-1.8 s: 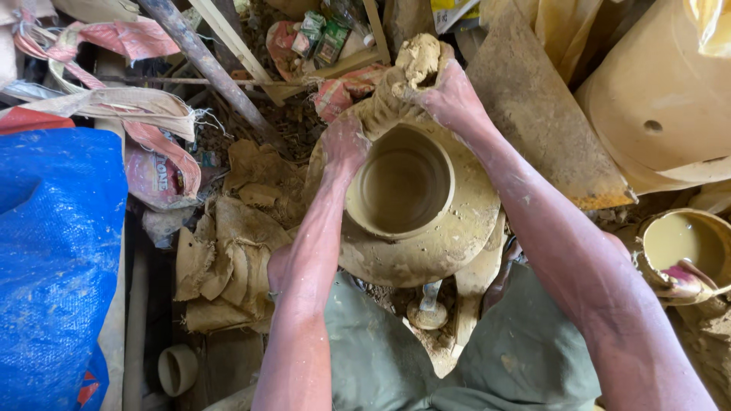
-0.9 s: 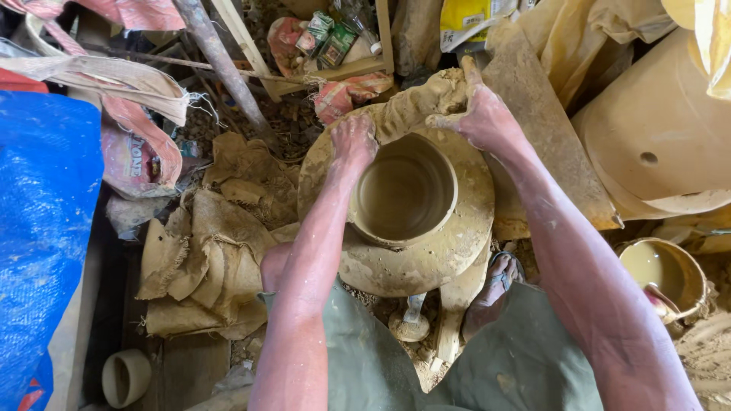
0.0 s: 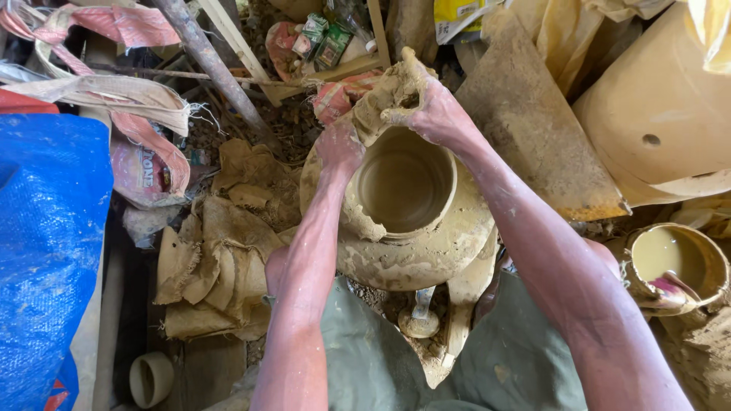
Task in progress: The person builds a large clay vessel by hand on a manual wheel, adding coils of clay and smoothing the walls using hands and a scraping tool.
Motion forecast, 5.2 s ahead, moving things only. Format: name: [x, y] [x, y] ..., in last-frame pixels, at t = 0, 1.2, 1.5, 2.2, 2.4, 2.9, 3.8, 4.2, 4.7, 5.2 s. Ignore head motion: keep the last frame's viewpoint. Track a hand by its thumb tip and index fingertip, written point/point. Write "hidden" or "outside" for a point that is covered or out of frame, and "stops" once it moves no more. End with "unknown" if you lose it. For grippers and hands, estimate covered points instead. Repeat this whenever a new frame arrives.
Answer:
clay vessel: [402, 185] [393, 182] [398, 183] [396, 180] [394, 184] [387, 190] [394, 179] [384, 179] [388, 179] [385, 171]
thick clay coil: [386, 100] [390, 104] [393, 104] [377, 96] [377, 104] [389, 112] [376, 107] [366, 110] hidden hidden
left hand: [351, 142]/[348, 123] [363, 126]/[366, 105] [361, 134]/[359, 105] [355, 130]/[347, 105] [362, 142]/[347, 110] [362, 130]/[365, 105] [347, 142]/[345, 107] [334, 139]/[334, 90] [353, 117]/[354, 114] [360, 146]/[324, 91]
right hand: [384, 118]/[409, 49] [394, 126]/[409, 81] [406, 122]/[425, 100] [383, 117]/[385, 81] [382, 122]/[393, 95] [389, 131]/[394, 89] [387, 131]/[402, 118] [388, 138]/[399, 123] [404, 109]/[394, 41] [475, 140]/[460, 72]

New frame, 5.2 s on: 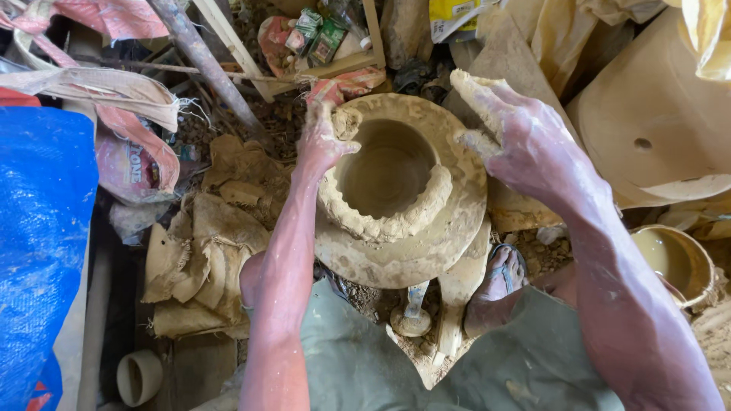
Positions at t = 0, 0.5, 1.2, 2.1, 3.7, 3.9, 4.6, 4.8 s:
clay vessel: [384, 175] [375, 175] [348, 150] [325, 170] [357, 173] stops
large lump of clay: hidden hidden hidden hidden outside outside [357, 238] [355, 221]
left hand: [357, 148]/[321, 92] [322, 140]/[312, 133] [312, 136]/[299, 135] [293, 141]/[279, 148] [303, 138]/[257, 113] [394, 220]/[364, 147] [311, 218]/[341, 187] [345, 209]/[369, 191]
right hand: [476, 144]/[462, 76] [422, 159]/[412, 103] outside [725, 219]/outside outside [704, 361]/outside [351, 303]/[368, 208] [350, 270]/[355, 210]

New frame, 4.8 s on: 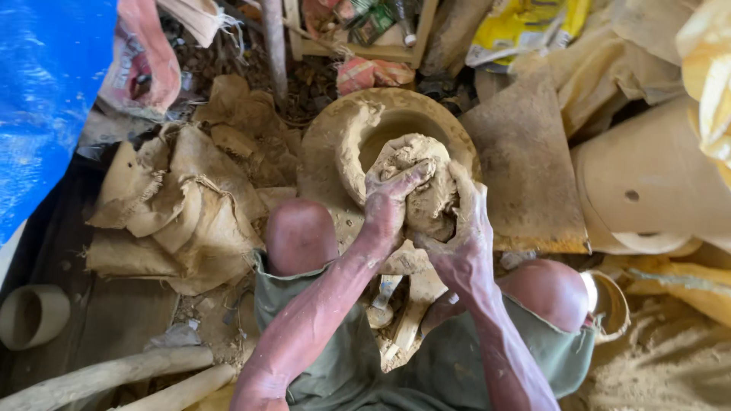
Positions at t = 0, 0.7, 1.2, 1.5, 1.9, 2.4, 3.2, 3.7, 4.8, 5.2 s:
large lump of clay: [423, 185] [430, 146] [450, 175] [471, 179] [445, 192] [448, 173] [452, 180] [441, 181] [483, 191] [518, 195]
left hand: [409, 174]/[427, 166] [437, 182]/[401, 124] [441, 175]/[426, 146] [412, 172]/[427, 153] [413, 156]/[428, 140] [429, 173]/[411, 138] [424, 183]/[427, 167] [407, 176]/[413, 171] [422, 193]/[440, 129] [424, 164]/[427, 158]
right hand: [412, 227]/[452, 169] [428, 231]/[454, 168] [451, 219]/[466, 180] [500, 219]/[506, 179] [457, 227]/[463, 185] [464, 216]/[473, 179] [481, 226]/[483, 183] [474, 239]/[473, 191] [521, 245]/[528, 193] [539, 235]/[540, 204]

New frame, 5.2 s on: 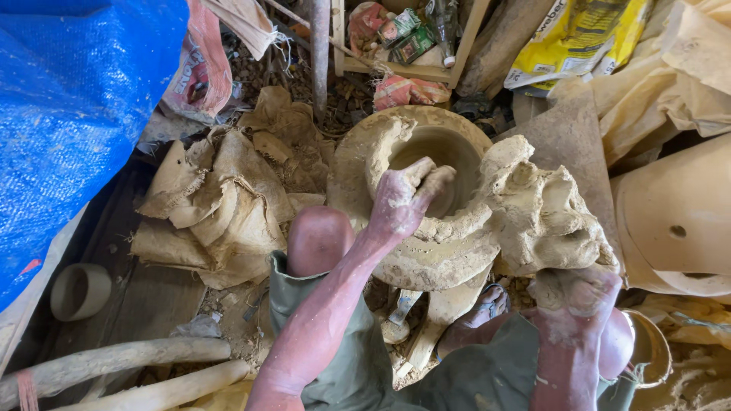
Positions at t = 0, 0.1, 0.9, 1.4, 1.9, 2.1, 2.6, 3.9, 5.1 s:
large lump of clay: [539, 211] [543, 210] [543, 220] [534, 233] [511, 229] [519, 241] [495, 223] [488, 212] [447, 214]
left hand: [445, 174]/[448, 169] [442, 171]/[447, 170] [446, 167]/[438, 143] [378, 128]/[371, 116] [449, 180]/[477, 169] [475, 209]/[491, 185] [458, 201]/[459, 169] [483, 214]/[489, 174] [442, 197]/[442, 187]
right hand: [559, 253]/[562, 222] [562, 257]/[563, 226] [563, 268]/[561, 237] [562, 264]/[559, 235] [549, 258]/[547, 229] [549, 249]/[548, 225] [537, 247]/[527, 210] [471, 254]/[481, 210] [483, 269]/[522, 192]

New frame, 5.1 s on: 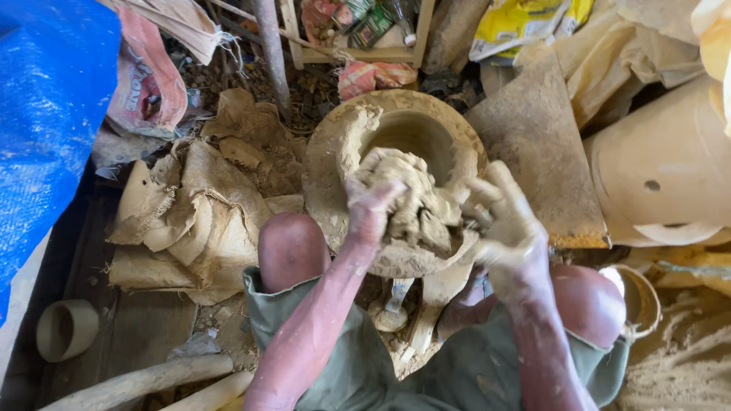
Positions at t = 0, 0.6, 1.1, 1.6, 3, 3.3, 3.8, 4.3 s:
large lump of clay: [411, 200] [453, 211] [423, 190] [413, 192] [445, 201] [434, 193] [433, 221] [413, 205]
left hand: [404, 183]/[404, 172] [425, 222]/[420, 117] [411, 181]/[408, 155] [401, 186]/[421, 186] [464, 196]/[448, 166] [439, 174]/[428, 132] [448, 194]/[446, 159] [421, 196]/[417, 166]
right hand: [451, 253]/[484, 167] [435, 251]/[439, 216] [477, 233]/[500, 172] [481, 214]/[467, 171] [426, 248]/[430, 236] [431, 236]/[446, 189] [414, 259]/[415, 227] [423, 261]/[433, 207]

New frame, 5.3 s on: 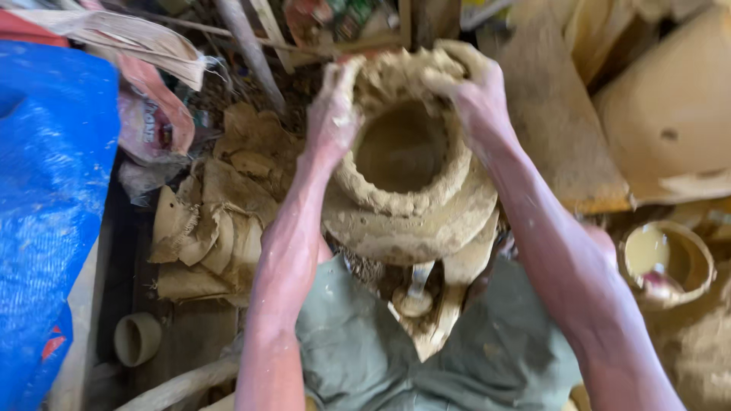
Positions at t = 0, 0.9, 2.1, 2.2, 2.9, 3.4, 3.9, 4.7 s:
clay vessel: [402, 154] [401, 159] [399, 161] [395, 162] [392, 158] [386, 163] stops
large lump of clay: [400, 75] [380, 84] [380, 85] [376, 86] [382, 86] [384, 92] [385, 87] [377, 95]
left hand: [347, 109]/[363, 65] [344, 117]/[331, 87] [358, 148]/[332, 93] [358, 150]/[332, 94] [355, 126]/[344, 92] [345, 111]/[349, 107] [348, 110]/[356, 89] [352, 119]/[354, 96]
right hand: [427, 74]/[434, 45] [394, 79]/[406, 49] [395, 83]/[407, 53] [391, 85]/[403, 56] [389, 89]/[394, 63] [386, 91]/[384, 77] [384, 91]/[389, 72] [394, 96]/[400, 55]

